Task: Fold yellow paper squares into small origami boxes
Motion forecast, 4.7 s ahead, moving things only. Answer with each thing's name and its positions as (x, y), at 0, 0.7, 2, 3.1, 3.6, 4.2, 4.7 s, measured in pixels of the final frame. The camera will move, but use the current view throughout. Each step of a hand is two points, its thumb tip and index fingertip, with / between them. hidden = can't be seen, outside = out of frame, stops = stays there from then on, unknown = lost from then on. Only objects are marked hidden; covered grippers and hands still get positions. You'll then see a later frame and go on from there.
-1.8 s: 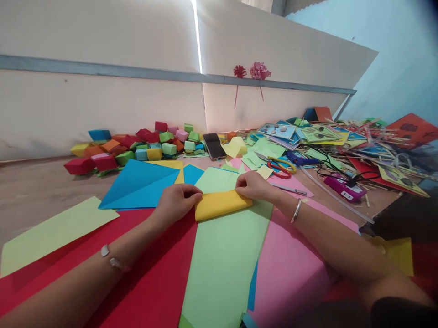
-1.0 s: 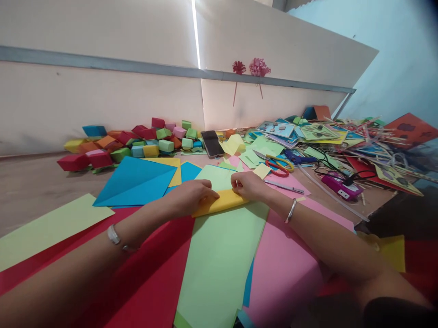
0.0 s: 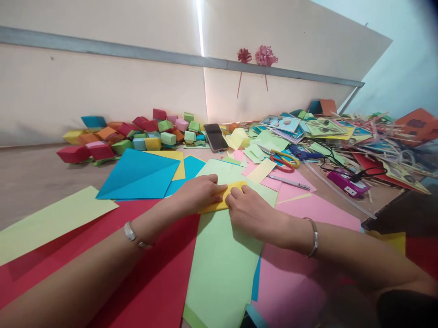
yellow paper square: (224, 197) (229, 194) (224, 198) (225, 176) (223, 170) (224, 179) (223, 179)
left hand: (220, 196)/(222, 195) (221, 204)/(224, 194) (203, 216)/(220, 188) (186, 147)/(202, 153) (200, 158)/(196, 152) (207, 164)/(202, 156) (207, 162)/(203, 157)
right hand: (236, 210)/(236, 214) (238, 205)/(230, 200) (251, 209)/(250, 211) (241, 179)/(242, 175) (245, 169)/(246, 162) (241, 167)/(235, 149) (238, 167)/(237, 162)

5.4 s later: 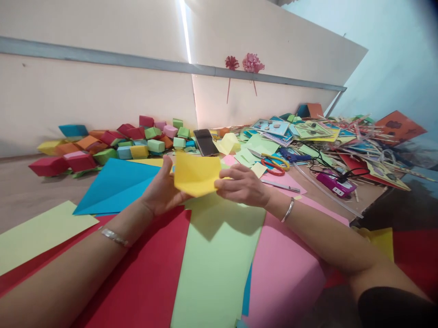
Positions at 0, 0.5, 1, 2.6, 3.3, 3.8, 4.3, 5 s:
yellow paper square: (198, 176) (187, 190) (199, 215) (194, 216) (196, 214) (199, 209) (197, 214) (205, 193)
left hand: (181, 154)/(201, 166) (184, 194)/(189, 162) (200, 279)/(191, 272) (202, 273)/(194, 270) (201, 281)/(203, 252) (210, 276)/(216, 235) unknown
right hand: (219, 186)/(220, 193) (217, 198)/(221, 203) unknown

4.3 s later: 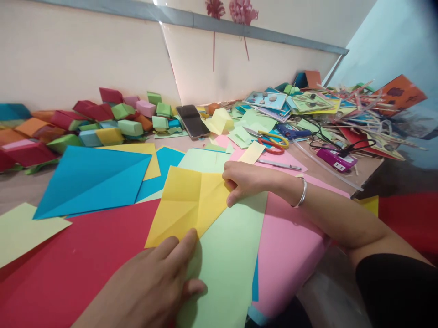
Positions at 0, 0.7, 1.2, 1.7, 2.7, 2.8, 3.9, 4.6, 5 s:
yellow paper square: (191, 203) (198, 179) (200, 182) (203, 182) (201, 181) (201, 180) (207, 179) (206, 173) (209, 172)
right hand: (228, 205)/(236, 192) (236, 168)/(212, 164) (223, 190)/(226, 196) (217, 191)/(227, 185) (213, 191)/(225, 182) (213, 192)/(225, 182) (236, 187)/(240, 177) (242, 163)/(218, 157) (229, 166)/(227, 174)

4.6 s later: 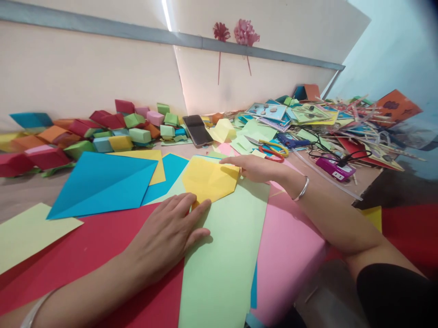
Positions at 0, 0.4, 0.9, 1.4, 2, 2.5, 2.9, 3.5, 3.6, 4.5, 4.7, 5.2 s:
yellow paper square: (209, 179) (212, 179) (212, 188) (211, 188) (211, 188) (211, 188) (211, 188) (210, 187) (211, 187) (212, 186) (213, 185) (208, 183)
left hand: (211, 228)/(209, 208) (203, 211)/(202, 200) (210, 237)/(210, 208) (211, 236)/(214, 214) (208, 233)/(210, 224) (207, 235)/(210, 222) (207, 227)/(207, 223) (211, 232)/(212, 218) (211, 232)/(211, 217) (209, 234)/(210, 217) (212, 234)/(210, 219) (211, 225)/(206, 220)
right hand: (244, 171)/(221, 164) (231, 173)/(229, 181) (224, 197)/(231, 195) (219, 193)/(231, 190) (218, 191)/(228, 189) (217, 193)/(230, 190) (216, 191)/(227, 189) (216, 190)/(226, 188) (215, 191)/(226, 188) (230, 195)/(237, 178) (240, 190)/(243, 175) (244, 171)/(222, 168)

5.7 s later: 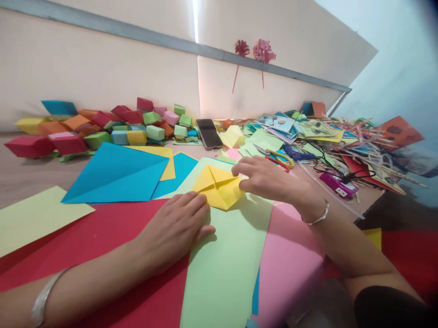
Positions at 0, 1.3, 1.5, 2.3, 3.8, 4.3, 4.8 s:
left hand: (214, 225)/(209, 216) (215, 234)/(218, 226) (214, 234)/(214, 228) (213, 234)/(213, 226) (222, 237)/(226, 210) (222, 236)/(225, 210) (226, 232)/(228, 211)
right hand: (239, 181)/(248, 188) (225, 196)/(232, 193) (224, 196)/(232, 192) (221, 197)/(232, 189) (221, 196)/(229, 188) (240, 194)/(246, 185) (240, 193)/(238, 196)

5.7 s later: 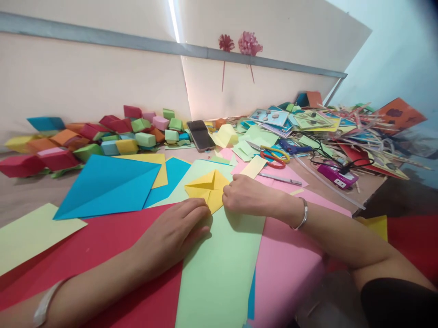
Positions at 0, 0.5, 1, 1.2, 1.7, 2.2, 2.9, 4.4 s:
yellow paper square: (209, 190) (205, 191) (207, 197) (208, 196) (206, 195) (205, 183) (203, 172) (194, 178)
left hand: (206, 222)/(208, 220) (194, 200)/(196, 209) (192, 195)/(192, 202) (190, 194)/(192, 200) (195, 195)/(189, 200) (186, 187)/(183, 195) (190, 184)/(186, 186) (197, 191)/(192, 188)
right hand: (233, 196)/(235, 205) (219, 193)/(218, 195) (217, 199)/(225, 201) (216, 202)/(218, 195) (217, 196)/(212, 191) (211, 186)/(216, 175) (212, 181)/(218, 176) (210, 186)/(212, 172)

